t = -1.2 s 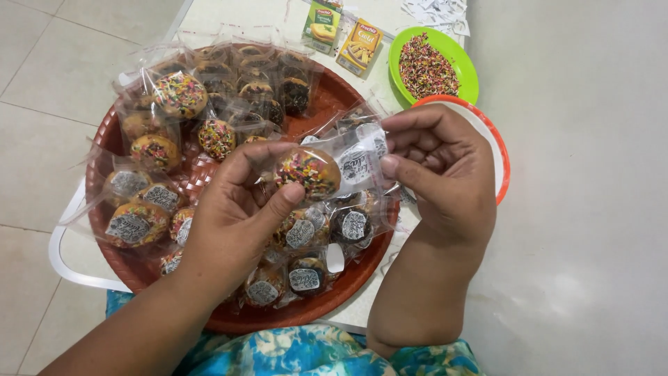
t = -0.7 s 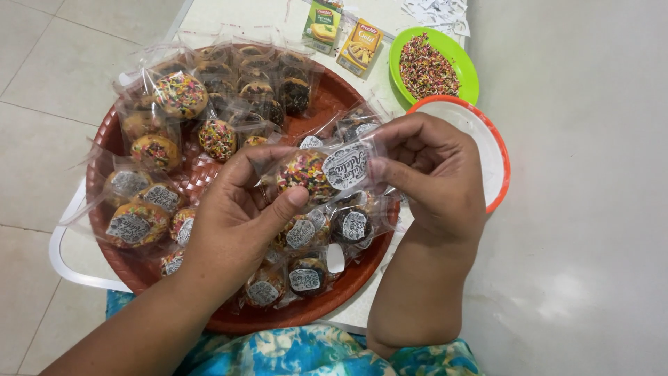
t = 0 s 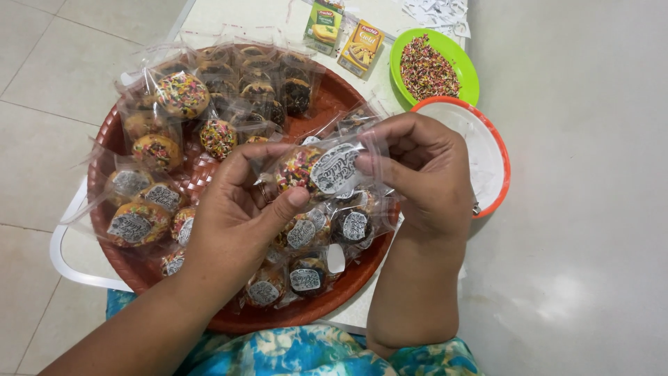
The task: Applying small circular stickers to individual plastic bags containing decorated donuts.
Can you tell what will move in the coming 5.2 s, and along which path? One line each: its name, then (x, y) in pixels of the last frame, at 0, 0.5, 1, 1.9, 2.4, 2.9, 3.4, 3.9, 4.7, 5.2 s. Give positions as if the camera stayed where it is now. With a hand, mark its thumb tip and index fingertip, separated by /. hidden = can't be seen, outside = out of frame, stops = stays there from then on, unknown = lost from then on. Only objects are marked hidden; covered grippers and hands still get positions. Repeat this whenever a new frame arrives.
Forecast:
sprinkle donut in a clear plastic bag: (308, 171) (301, 167) (305, 170) (300, 232) (193, 144) (200, 165) (206, 176) (209, 182) stops
round black-and-white label sticker: (337, 169) (317, 169) (310, 176) (305, 243) (199, 158) hidden hidden hidden hidden hidden
left hand: (303, 192)/(292, 155) (295, 187)/(285, 147) (295, 192)/(285, 151) (305, 254)/(308, 212) (202, 175)/(186, 123) (195, 180)/(196, 165) (209, 196)/(205, 158) (289, 289)/(304, 288) (273, 293)/(287, 290) (272, 296)/(280, 296)
right hand: (358, 164)/(369, 142) (418, 138)/(351, 149) (345, 195)/(341, 150) (323, 206)/(306, 215) (347, 166)/(344, 142) (355, 162)/(353, 141) (364, 158)/(364, 139) (396, 150)/(396, 133) (374, 159)/(371, 142) (369, 163)/(365, 143)

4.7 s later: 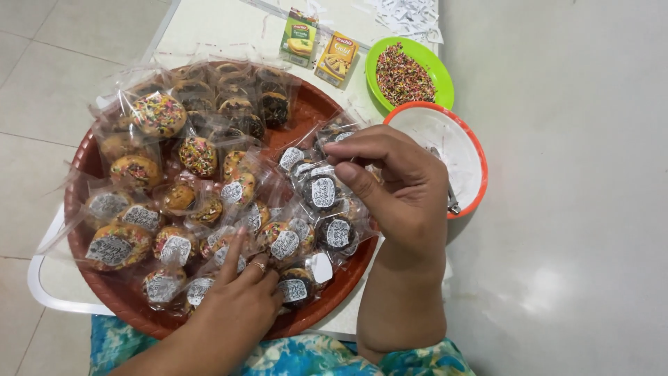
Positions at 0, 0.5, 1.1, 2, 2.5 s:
left hand: (259, 305)/(273, 301) (259, 307)/(267, 307) (261, 305)/(272, 299) (268, 306)/(279, 287) (264, 304)/(277, 287)
right hand: (338, 165)/(334, 150) (333, 170)/(329, 151) (330, 174)/(324, 158) (324, 178)/(316, 159) (323, 180)/(314, 163)

